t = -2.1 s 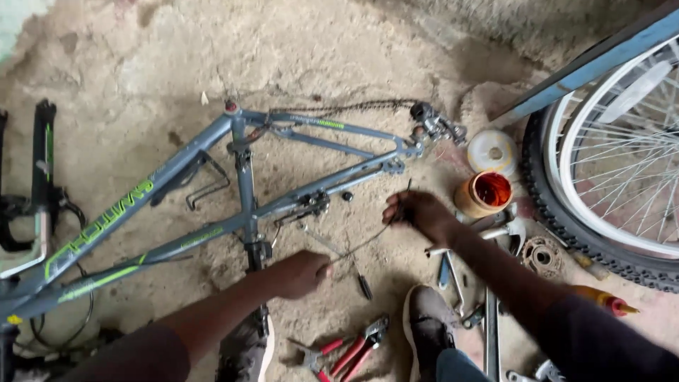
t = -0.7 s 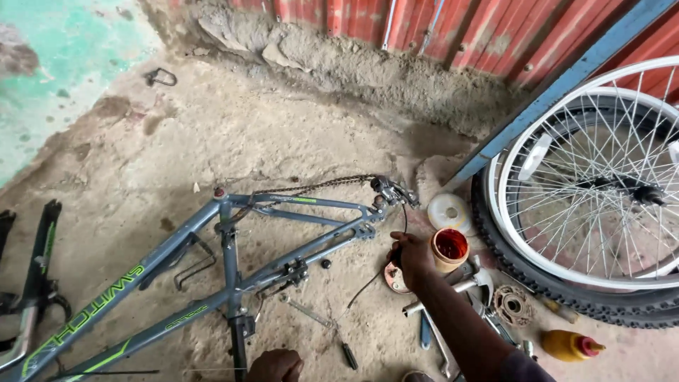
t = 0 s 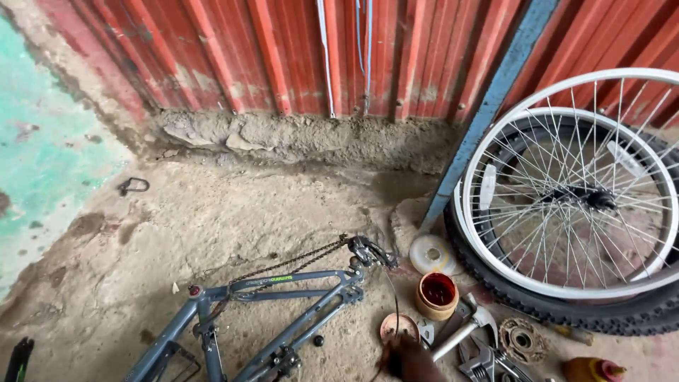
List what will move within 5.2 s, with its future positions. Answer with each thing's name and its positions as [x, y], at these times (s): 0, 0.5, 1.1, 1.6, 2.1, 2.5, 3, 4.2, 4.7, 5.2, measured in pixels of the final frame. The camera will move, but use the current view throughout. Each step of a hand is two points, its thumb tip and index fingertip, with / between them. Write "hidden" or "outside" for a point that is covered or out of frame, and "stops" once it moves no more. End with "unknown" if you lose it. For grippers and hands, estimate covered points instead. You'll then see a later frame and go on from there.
yellow oil bottle with red cap: [591, 370] [591, 370] [591, 370] [591, 370] [591, 370] [591, 370] [591, 370] [591, 370] [591, 370] [550, 357]
short black cable housing: [394, 334] [379, 356] [384, 357] [381, 359] [390, 334] outside outside outside hidden hidden
right hand: [395, 320]/[388, 317] [385, 342]/[379, 341] outside [374, 380]/outside [390, 336]/[385, 338] outside outside outside outside [536, 364]/[565, 359]

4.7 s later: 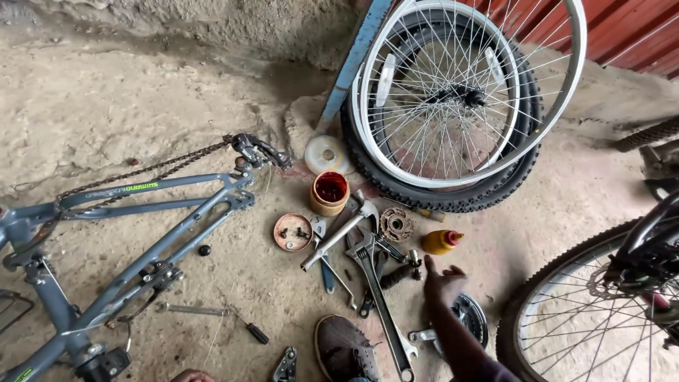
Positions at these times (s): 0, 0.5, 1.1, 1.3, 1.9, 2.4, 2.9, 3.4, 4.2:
yellow oil bottle with red cap: [440, 242] [420, 238] [216, 355] [212, 346] [217, 350] [218, 329] [229, 289] [188, 312] outside
thin steel bicycle cable: [204, 360] [205, 350] [180, 365] [166, 374] [168, 381] outside [170, 377] [157, 361] hidden
right hand: [428, 257]/[450, 269] [409, 245]/[430, 238] [252, 363]/[236, 333] [241, 348]/[238, 315] [240, 344]/[241, 320] [244, 329]/[246, 288] [248, 284]/[249, 265] [205, 318]/[224, 271] [211, 321]/[185, 377]

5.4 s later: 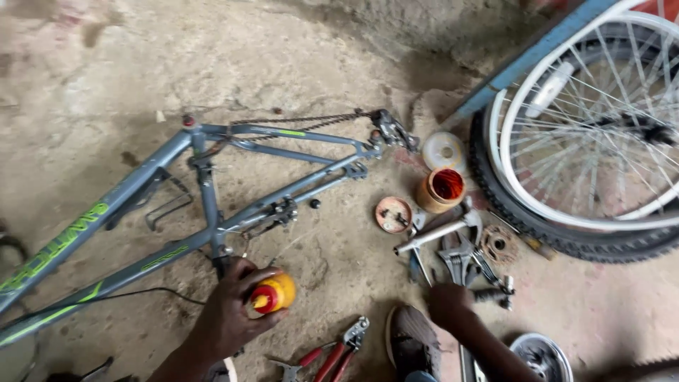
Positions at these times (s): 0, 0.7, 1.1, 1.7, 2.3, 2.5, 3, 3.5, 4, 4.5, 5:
yellow oil bottle with red cap: [271, 294] [301, 299] [352, 233] [313, 258] [322, 251] [326, 247] [337, 239] [348, 229] [371, 216] [390, 204] [408, 190]
short black cable housing: [170, 291] [154, 304] [145, 293] [140, 298] [141, 298] [141, 297] [141, 296] [142, 297] [148, 293] [151, 293] [155, 291]
left hand: [283, 317]/[278, 274] [270, 361]/[266, 272] [252, 304]/[267, 288] [249, 301]/[259, 284] [247, 300]/[258, 283] [248, 301]/[258, 285] [247, 301]/[259, 284] [247, 301]/[258, 285] [250, 302]/[262, 284] stops
right hand: [436, 303]/[442, 305] [318, 293]/[305, 293] [359, 241]/[357, 223] [305, 276]/[328, 235] [313, 267]/[340, 227] [318, 261]/[345, 225] [329, 250]/[356, 216] [339, 241]/[368, 211] [361, 223]/[392, 203] [380, 209]/[411, 194] [397, 193]/[431, 181]

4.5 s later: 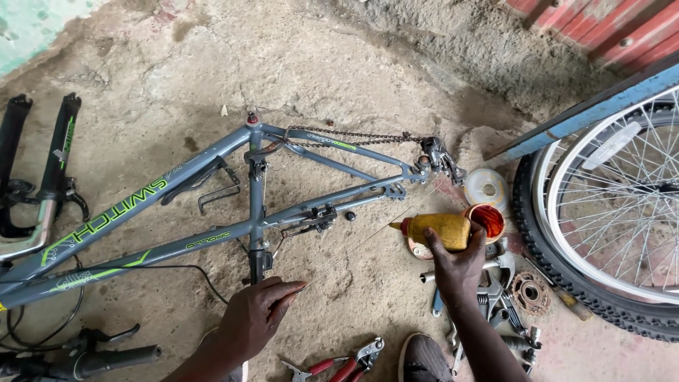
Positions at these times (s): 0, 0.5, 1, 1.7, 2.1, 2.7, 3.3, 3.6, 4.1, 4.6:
yellow oil bottle with red cap: [437, 230] [458, 219] [478, 207] [489, 193] [488, 196] [488, 196] [469, 219] [480, 206] [467, 217] [440, 233]
right hand: [427, 233]/[460, 224] [447, 220]/[483, 215] [466, 205]/[502, 206] [479, 189]/[514, 193] [477, 193]/[512, 196] [476, 193]/[514, 196] [460, 218]/[491, 216] [475, 204]/[502, 209] [462, 216]/[488, 219] [436, 234]/[461, 230]

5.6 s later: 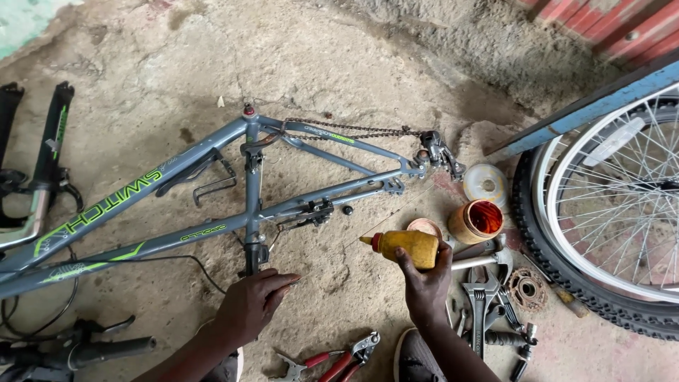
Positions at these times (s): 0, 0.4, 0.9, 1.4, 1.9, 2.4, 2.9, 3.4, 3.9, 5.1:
yellow oil bottle with red cap: [406, 247] [424, 235] [409, 244] [424, 234] [426, 233] [443, 222] [473, 202] [483, 190] [486, 190] [389, 253]
right hand: [400, 253]/[426, 242] [414, 236]/[445, 231] [400, 247]/[432, 239] [416, 237]/[446, 231] [418, 235]/[449, 230] [433, 223]/[467, 220] [463, 202]/[497, 205] [472, 186]/[509, 194] [476, 187]/[511, 193] [379, 260]/[409, 243]

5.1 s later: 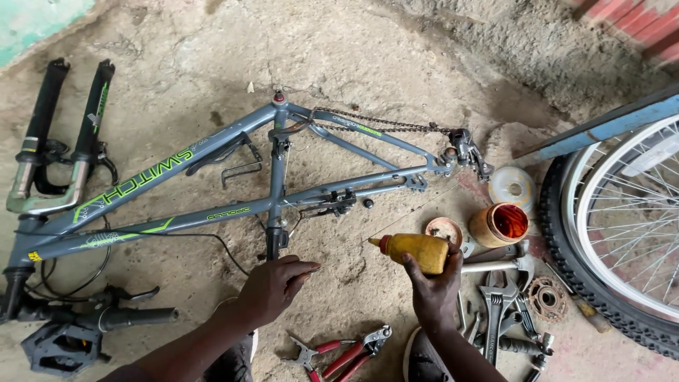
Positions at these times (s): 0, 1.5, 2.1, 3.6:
yellow oil bottle with red cap: [415, 251] [435, 254] [437, 297] [435, 298]
short black cable housing: [223, 242] [226, 252] [236, 249] [310, 304]
thin steel bicycle cable: [319, 266] [315, 275] [318, 273] [257, 296]
left hand: [304, 277]/[316, 268] [303, 286]/[310, 275] [304, 285]/[311, 275] [265, 300]/[258, 290]
right hand: [405, 257]/[438, 243] [444, 258]/[451, 241] [424, 311]/[441, 281] [316, 315]/[312, 306]

